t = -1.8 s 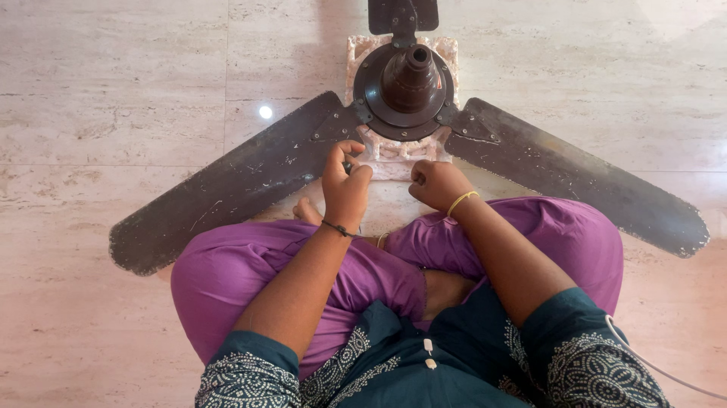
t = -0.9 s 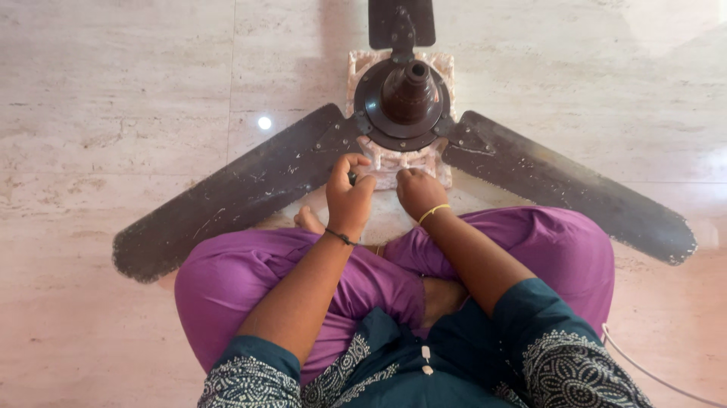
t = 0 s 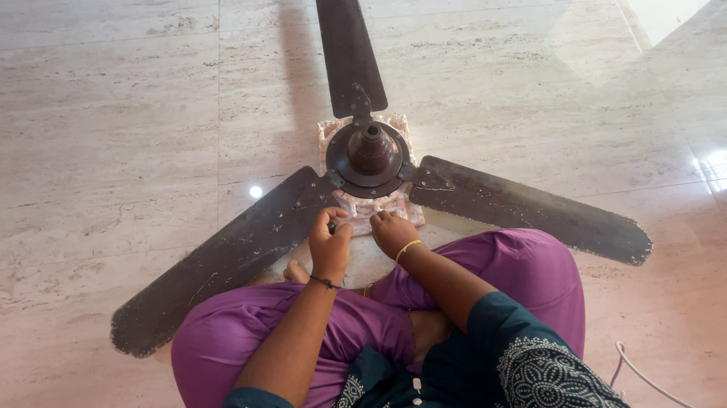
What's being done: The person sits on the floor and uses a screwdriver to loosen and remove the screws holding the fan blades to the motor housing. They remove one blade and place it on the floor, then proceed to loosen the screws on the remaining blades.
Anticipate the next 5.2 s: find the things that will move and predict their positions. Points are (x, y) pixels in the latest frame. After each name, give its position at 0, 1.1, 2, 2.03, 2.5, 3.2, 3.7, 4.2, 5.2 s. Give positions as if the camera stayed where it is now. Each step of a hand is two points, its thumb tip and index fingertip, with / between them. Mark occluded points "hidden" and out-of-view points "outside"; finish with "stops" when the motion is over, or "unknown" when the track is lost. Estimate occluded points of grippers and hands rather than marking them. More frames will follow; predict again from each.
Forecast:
black-handled screwdriver: (332, 228) (348, 233) (324, 230) (326, 230) (350, 219) (352, 228) (350, 240) (343, 233) (350, 192)
small metal screw: (378, 215) (382, 215) (385, 215) (386, 216) (392, 220) hidden hidden hidden (347, 223)
left hand: (349, 228)/(346, 217) (362, 233)/(360, 221) (338, 229)/(339, 217) (340, 228)/(341, 216) (365, 218)/(362, 208) (353, 231)/(355, 225) (357, 227)/(343, 226) (336, 220)/(334, 222) (298, 247)/(280, 180)
right hand: (375, 229)/(377, 224) (382, 227)/(380, 223) (383, 231)/(384, 231) (383, 232)/(384, 232) (381, 238)/(383, 230) (368, 250)/(371, 213) (360, 236)/(351, 222) (350, 244)/(347, 216) (361, 196)/(363, 180)

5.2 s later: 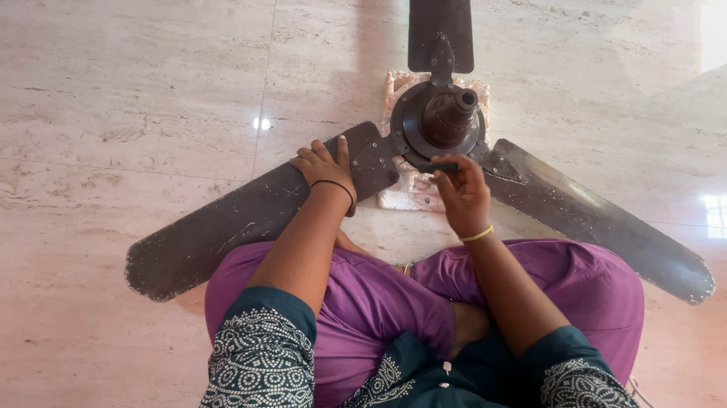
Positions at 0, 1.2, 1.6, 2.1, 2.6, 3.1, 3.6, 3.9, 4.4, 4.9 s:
black-handled screwdriver: (427, 168) (425, 129) (420, 127) (417, 119) (419, 130) (427, 121) (419, 126) (417, 123) stops
left hand: (347, 214)/(339, 135) (354, 202)/(349, 138) (354, 200)/(350, 137) (349, 213)/(347, 138) (354, 208)/(347, 138) (352, 211)/(347, 139) (352, 212)/(347, 139) (354, 210)/(348, 140) (353, 215)/(348, 138) (354, 206)/(350, 140)
right hand: (439, 175)/(446, 157) (432, 134)/(440, 104) (421, 119)/(426, 101) (409, 115)/(413, 105) (416, 135)/(423, 109) (437, 123)/(445, 106) (426, 124)/(430, 106) (414, 117)/(420, 102) (414, 118)/(412, 99) (419, 114)/(417, 99)

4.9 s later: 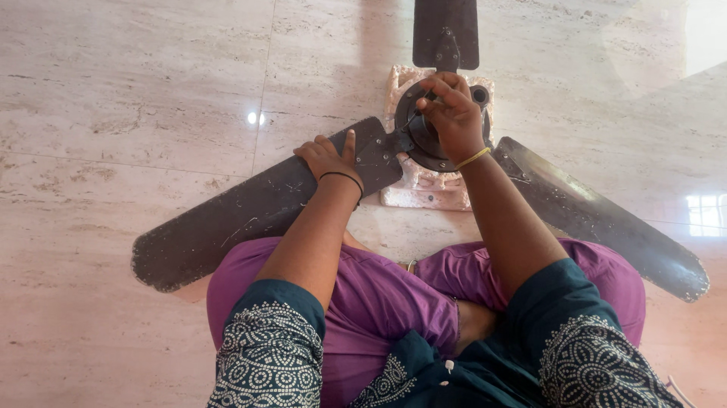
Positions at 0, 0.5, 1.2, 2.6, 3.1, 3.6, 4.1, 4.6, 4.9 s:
black-handled screwdriver: (423, 107) (424, 103) (413, 103) (431, 116) (447, 124) (460, 130) (461, 140) (461, 150) (458, 147)
left hand: (353, 196)/(349, 129) (347, 202)/(348, 128) (348, 209)/(349, 128) (352, 194)/(348, 126) (353, 182)/(347, 126) (354, 180)/(349, 127) (357, 178)/(348, 127) (356, 197)/(349, 128) (355, 196)/(347, 126)
right hand: (422, 103)/(420, 87) (419, 97)/(426, 87) (418, 100)/(414, 85) (439, 108)/(452, 92) (395, 131)/(402, 126) (402, 147)/(396, 126) (404, 130)/(397, 118) (407, 132)/(395, 112) (406, 136)/(391, 121)

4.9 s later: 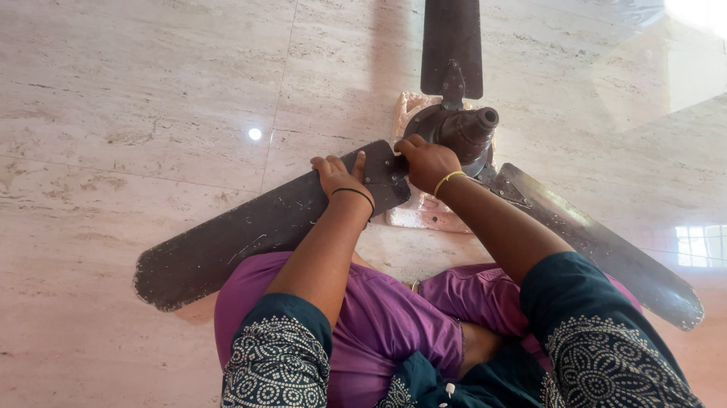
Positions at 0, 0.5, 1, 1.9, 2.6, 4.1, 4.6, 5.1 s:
dark brown fan blade: (275, 224) (276, 222) (274, 222) (273, 180) (294, 158) (299, 157) (300, 157) (311, 150)
black-handled screwdriver: (463, 177) (463, 170) hidden hidden (485, 246) stops
small metal screw: (399, 152) (401, 149) (431, 196) (458, 216) (434, 218) stops
left hand: (360, 218)/(357, 150) (358, 231)/(357, 151) (357, 230)/(358, 151) (337, 200)/(314, 103) (348, 176)/(329, 96) (352, 182)/(336, 96) (351, 179)/(337, 97) (358, 173)/(350, 107)
right hand: (413, 163)/(399, 147) (412, 173)/(404, 151) (432, 199)/(434, 192) (460, 222)/(460, 213) (435, 220)/(434, 220) stops

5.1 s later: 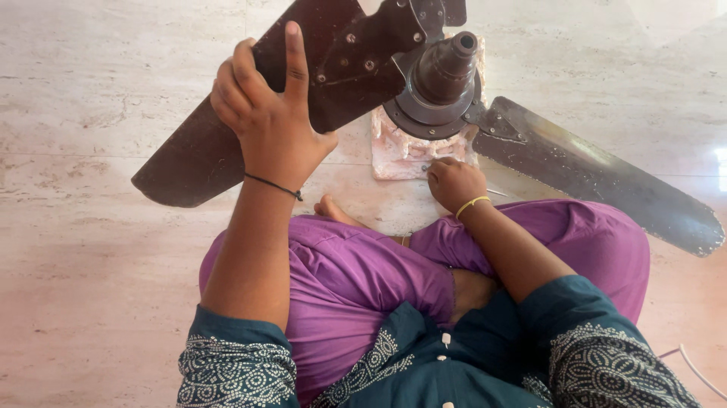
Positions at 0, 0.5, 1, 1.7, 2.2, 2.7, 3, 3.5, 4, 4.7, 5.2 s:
dark brown fan blade: (273, 102) (323, 79) (324, 53) (367, 8) (362, 75) (338, 104) (296, 52) (273, 19) (254, 14) stops
black-handled screwdriver: (488, 190) (502, 186) hidden hidden (423, 226) (487, 207) (482, 207) (477, 232) (473, 230) (460, 229) (459, 226)
left hand: (334, 124)/(292, 40) (374, 131)/(407, 140) (315, 104)/(390, 119) (415, 217)/(402, 190) (408, 217)/(403, 197) (340, 179)/(347, 164) (312, 145)/(309, 127) (265, 111)/(266, 98) (244, 101)/(242, 89) (207, 108)/(230, 108) (224, 116)/(244, 121)
right hand: (432, 173)/(432, 174) (528, 188)/(469, 159) (439, 180)/(426, 171) (431, 173)/(413, 174) (418, 182)/(411, 184) (468, 160)/(458, 170) (465, 159)/(457, 168) (471, 171)/(456, 181) (461, 176)/(446, 185) (443, 172)/(430, 181) (443, 172)/(431, 181)

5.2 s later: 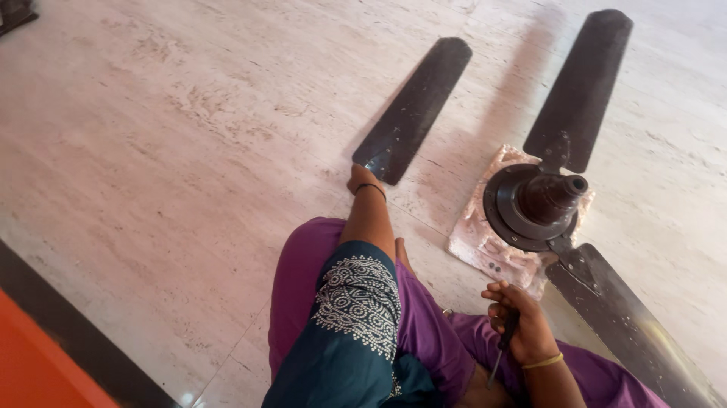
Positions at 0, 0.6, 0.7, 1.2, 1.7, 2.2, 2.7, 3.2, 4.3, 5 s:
dark brown fan blade: (413, 111) (416, 112) (416, 111) (422, 113) (422, 112) (406, 110) (408, 108) (396, 110) (400, 116) (401, 121)
black-handled screwdriver: (504, 340) (513, 337) (513, 335) (514, 332) (513, 333) (507, 336) (504, 336) (491, 343) (489, 354) (490, 368)
left hand: (355, 165)/(364, 174) (363, 158)/(360, 174) (363, 158)/(362, 173) (365, 163)/(375, 172) (362, 187)/(379, 174) (363, 168)/(357, 185) (355, 163)/(356, 178) (353, 169)/(348, 176) (362, 190)/(352, 188) (369, 198)/(350, 190)
right hand: (509, 284)/(495, 287) (514, 284)/(498, 287) (514, 283)/(498, 287) (514, 281)/(499, 286) (513, 282)/(497, 287) (508, 284)/(493, 290) (498, 284)/(486, 291) (484, 285)/(472, 291) (463, 295)/(455, 301) (444, 317)/(447, 323)

